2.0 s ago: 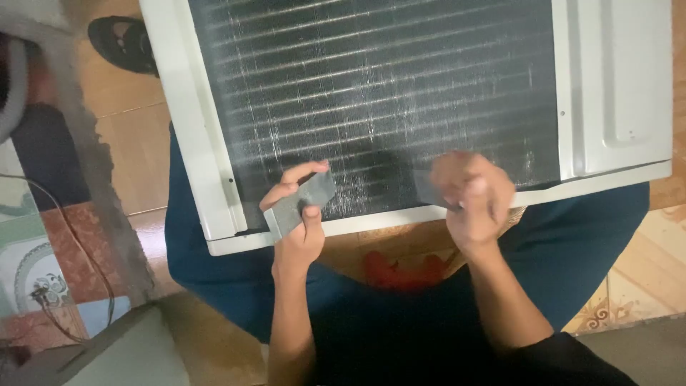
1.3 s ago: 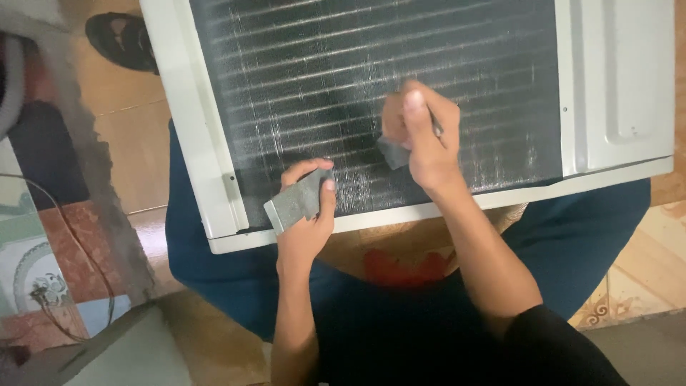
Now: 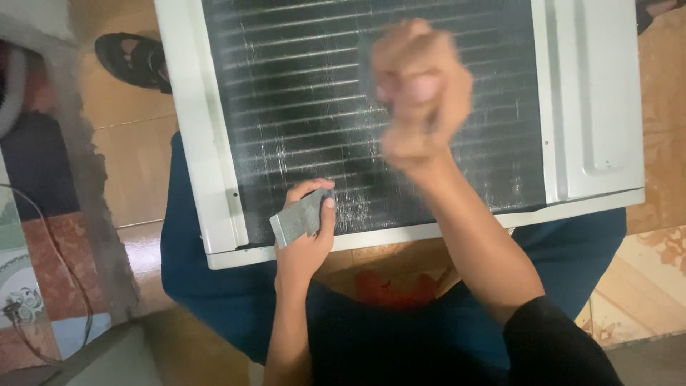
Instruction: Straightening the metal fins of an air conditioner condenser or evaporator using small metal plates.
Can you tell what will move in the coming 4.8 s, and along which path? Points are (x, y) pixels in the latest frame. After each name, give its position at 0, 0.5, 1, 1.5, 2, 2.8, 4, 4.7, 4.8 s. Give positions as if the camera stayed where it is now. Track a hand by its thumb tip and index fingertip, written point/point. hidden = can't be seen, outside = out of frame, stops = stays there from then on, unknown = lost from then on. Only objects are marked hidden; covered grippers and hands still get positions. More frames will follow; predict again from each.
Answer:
long two-tone gray metal plate: (386, 86) (413, 152) (397, 157) (386, 159) (390, 109) (412, 152) (413, 155) (448, 142) (466, 129)
left hand: (331, 202)/(321, 185) (335, 201)/(325, 188) (335, 199)/(326, 184) (332, 201)/(325, 183) (331, 202)/(324, 184) (334, 200)/(326, 184) (335, 200)/(322, 182) (322, 199)/(303, 188) (322, 200)/(302, 187)
right hand: (424, 74)/(397, 85) (458, 85)/(432, 118) (427, 85)/(404, 124) (378, 83)/(374, 112) (428, 91)/(429, 103) (468, 80)/(433, 115) (466, 96)/(436, 125) (402, 145)/(411, 139) (418, 125)/(429, 116)

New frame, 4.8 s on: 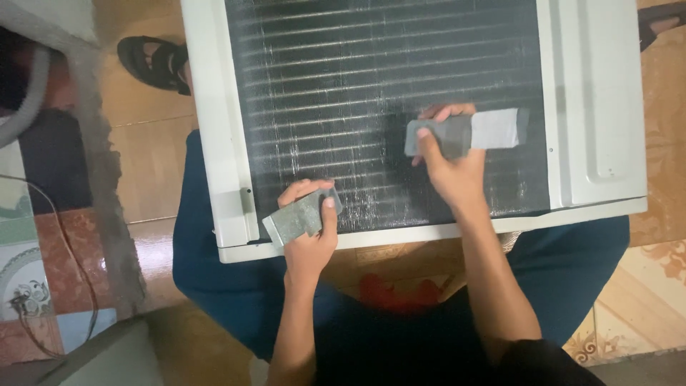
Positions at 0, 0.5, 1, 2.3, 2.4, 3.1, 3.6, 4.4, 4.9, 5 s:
short greenish-gray metal plate: (301, 218) (310, 219) (320, 217) (327, 214) (328, 211) (342, 204) stops
long two-tone gray metal plate: (466, 133) (490, 183) (484, 193) (443, 208) (441, 207) (447, 209) (517, 203) (582, 110) (560, 113) (556, 114)
left hand: (331, 197)/(312, 184) (344, 204)/(330, 190) (367, 216)/(339, 200) (359, 215)/(350, 192) (359, 211)/(349, 187) (363, 209)/(353, 189) (363, 206)/(353, 182) (363, 208)/(352, 188) (371, 213)/(354, 187) (371, 214)/(353, 187)
right hand: (422, 128)/(432, 120) (454, 170)/(456, 165) (451, 181)/(454, 176) (423, 199)/(424, 195) (422, 197)/(423, 195) (422, 197)/(422, 195) (461, 176)/(466, 169) (558, 98)/(550, 93) (546, 105)/(546, 89) (543, 106)/(542, 95)

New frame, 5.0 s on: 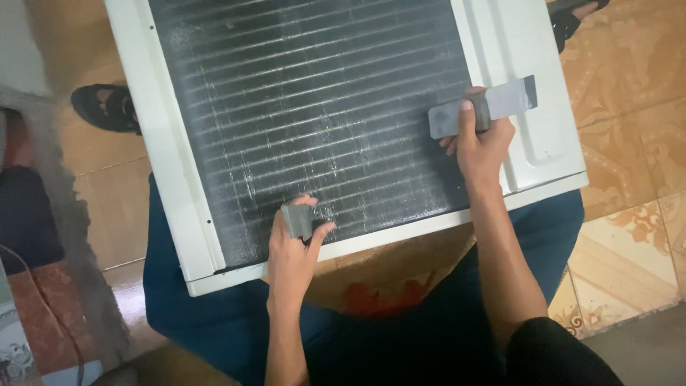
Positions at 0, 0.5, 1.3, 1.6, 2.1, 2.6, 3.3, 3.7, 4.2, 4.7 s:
long two-tone gray metal plate: (482, 107) (461, 113) (444, 100) (449, 99) (440, 113) (498, 113) (453, 105) (442, 94) (486, 108) (463, 101)
right hand: (469, 102)/(468, 92) (443, 107)/(439, 122) (434, 97)/(436, 107) (436, 92)/(442, 105) (418, 126)/(423, 108) (453, 94)/(466, 95) (416, 105)/(435, 115) (422, 104)/(432, 102) (449, 96)/(461, 91) (429, 100)/(442, 121)

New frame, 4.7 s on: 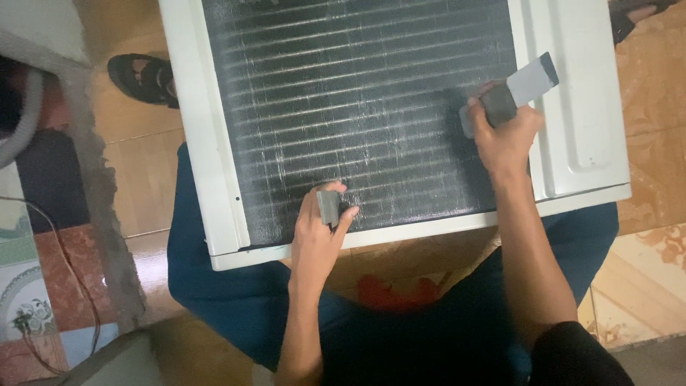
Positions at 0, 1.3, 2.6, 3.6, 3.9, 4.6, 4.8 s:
short greenish-gray metal plate: (329, 207) (324, 209) (235, 166) (252, 126) (264, 104) (229, 138) (235, 140)
long two-tone gray metal plate: (509, 95) (571, 98) (506, 104) (504, 105) (499, 108) (482, 108) (484, 108)
left hand: (358, 209)/(342, 186) (352, 207)/(340, 190) (242, 152)/(249, 152) (261, 121)/(270, 98) (271, 105)/(282, 92) (235, 129)/(238, 114) (239, 127)/(240, 111)
right hand: (473, 92)/(484, 115) (528, 86)/(538, 82) (471, 107)/(477, 101) (467, 97)/(471, 113) (462, 100)/(468, 119) (455, 113)/(455, 107) (454, 112)/(455, 108)

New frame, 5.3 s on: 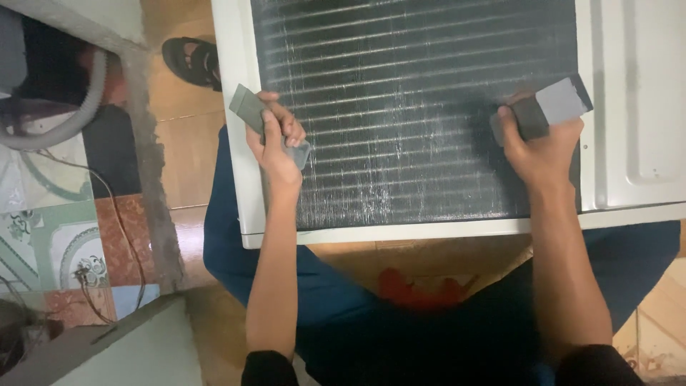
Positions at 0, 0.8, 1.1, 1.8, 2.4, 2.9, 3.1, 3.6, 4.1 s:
short greenish-gray metal plate: (268, 124) (268, 124) (267, 108) (276, 90) stops
left hand: (271, 111)/(273, 96) (271, 111)/(272, 94) (269, 93)/(272, 79) (283, 77)/(289, 65) (291, 78)/(299, 65) stops

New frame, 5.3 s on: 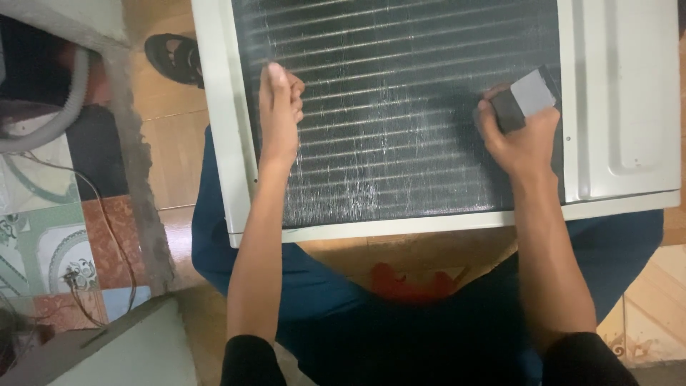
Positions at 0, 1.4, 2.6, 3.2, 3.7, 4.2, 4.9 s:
short greenish-gray metal plate: (272, 91) (257, 136) (289, 212) (317, 214) (319, 214) (326, 213) (340, 213)
left hand: (273, 70)/(294, 85) (265, 129)/(286, 145) (304, 199)/(294, 203) (344, 204)/(324, 209) (347, 203)/(327, 206) (354, 203)/(334, 204) (362, 210)/(348, 199)

